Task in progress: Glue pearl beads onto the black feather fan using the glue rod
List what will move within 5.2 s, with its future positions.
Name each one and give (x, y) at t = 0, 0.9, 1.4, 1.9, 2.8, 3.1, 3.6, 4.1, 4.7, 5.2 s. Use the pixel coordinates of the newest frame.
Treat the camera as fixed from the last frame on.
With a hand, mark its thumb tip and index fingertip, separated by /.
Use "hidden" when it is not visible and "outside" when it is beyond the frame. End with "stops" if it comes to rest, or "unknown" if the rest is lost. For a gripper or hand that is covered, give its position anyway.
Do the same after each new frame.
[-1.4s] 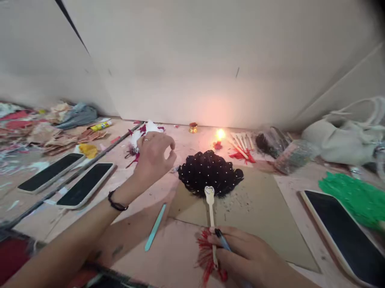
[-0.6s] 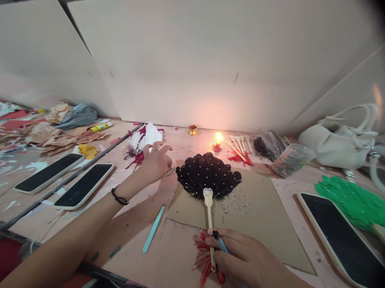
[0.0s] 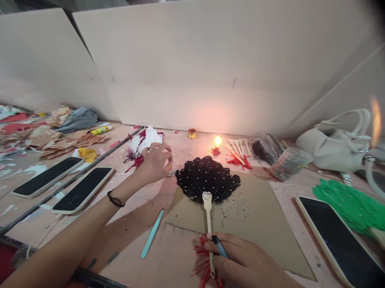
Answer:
translucent glue rod with blackened tip: (226, 258) (211, 243) (218, 255) (220, 254) (226, 259) (241, 264) (277, 243) (283, 240) (280, 236) (272, 245)
left hand: (169, 162)/(169, 166) (295, 141)/(291, 146) (182, 151)/(182, 152) (168, 173)/(170, 175) (171, 165)/(168, 167) (180, 164)/(177, 166) (224, 212)/(226, 222) (176, 160)/(174, 168) (174, 160)/(173, 165) (241, 228)/(233, 229)
right hand: (213, 278)/(212, 267) (204, 275)/(204, 260) (206, 272)/(205, 261) (206, 271)/(207, 263) (210, 272)/(207, 269) (220, 263)/(210, 261) (226, 218)/(238, 213) (233, 212)/(244, 215) (231, 212)/(238, 215) (235, 221)/(236, 221)

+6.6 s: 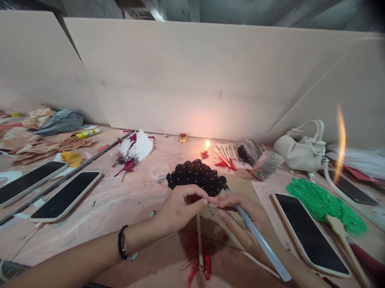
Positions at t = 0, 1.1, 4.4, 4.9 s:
translucent glue rod with blackened tip: (255, 232) (254, 224) (233, 208) (238, 221)
right hand: (219, 210)/(217, 209) (217, 205)/(218, 206) (213, 194)/(216, 196) (216, 203)/(214, 203)

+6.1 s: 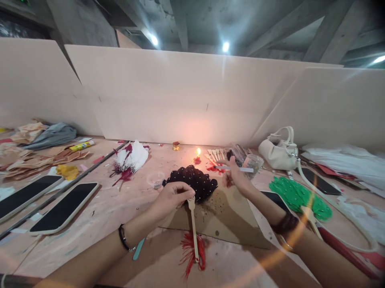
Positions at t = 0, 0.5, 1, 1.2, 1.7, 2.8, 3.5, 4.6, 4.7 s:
translucent glue rod with blackened tip: (238, 169) (218, 167) (219, 160) (218, 159) (237, 174) (253, 218) (253, 219) (246, 230) (244, 232)
left hand: (198, 192)/(193, 197) (190, 185)/(189, 190) (191, 186)/(190, 190) (191, 186)/(190, 190) (196, 187)/(194, 193) (212, 215)/(212, 219) (212, 216)/(212, 223) (210, 212)/(209, 219) (209, 211)/(209, 218)
right hand: (222, 158)/(217, 167) (209, 147)/(210, 146) (206, 149)/(208, 149) (206, 149)/(207, 149) (211, 169)/(222, 173) (225, 215)/(234, 218) (223, 217)/(233, 217) (222, 223)/(231, 219) (224, 223)/(228, 223)

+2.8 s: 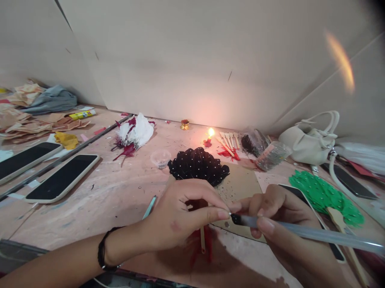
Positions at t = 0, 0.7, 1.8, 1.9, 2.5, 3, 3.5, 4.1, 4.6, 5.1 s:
translucent glue rod with blackened tip: (307, 232) (306, 234) (289, 244) (286, 248) (302, 249) (210, 248) stops
left hand: (232, 213)/(232, 218) (233, 214)/(232, 223) (229, 208)/(227, 217) (228, 206)/(227, 215) (215, 186)/(216, 194) (200, 183)/(200, 189) (199, 182)/(199, 190) (196, 182)/(195, 189) (197, 179)/(196, 189) (200, 183)/(200, 190)
right hand: (256, 218)/(266, 222) (252, 219)/(266, 221) (245, 224)/(265, 225) (247, 225)/(261, 231) (253, 226)/(270, 232) (210, 251)/(195, 238) (210, 246)/(197, 236) (214, 246)/(198, 235) (207, 247)/(197, 235) (209, 244)/(197, 234)

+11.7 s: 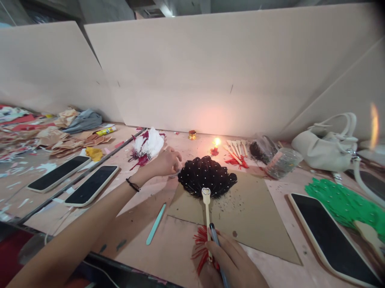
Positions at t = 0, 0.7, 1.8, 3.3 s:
translucent glue rod with blackened tip: (219, 254) hidden (265, 199) (276, 205)
left hand: (173, 169)/(174, 175) (204, 169)/(204, 172) (173, 160)/(171, 164) (227, 197)/(232, 202)

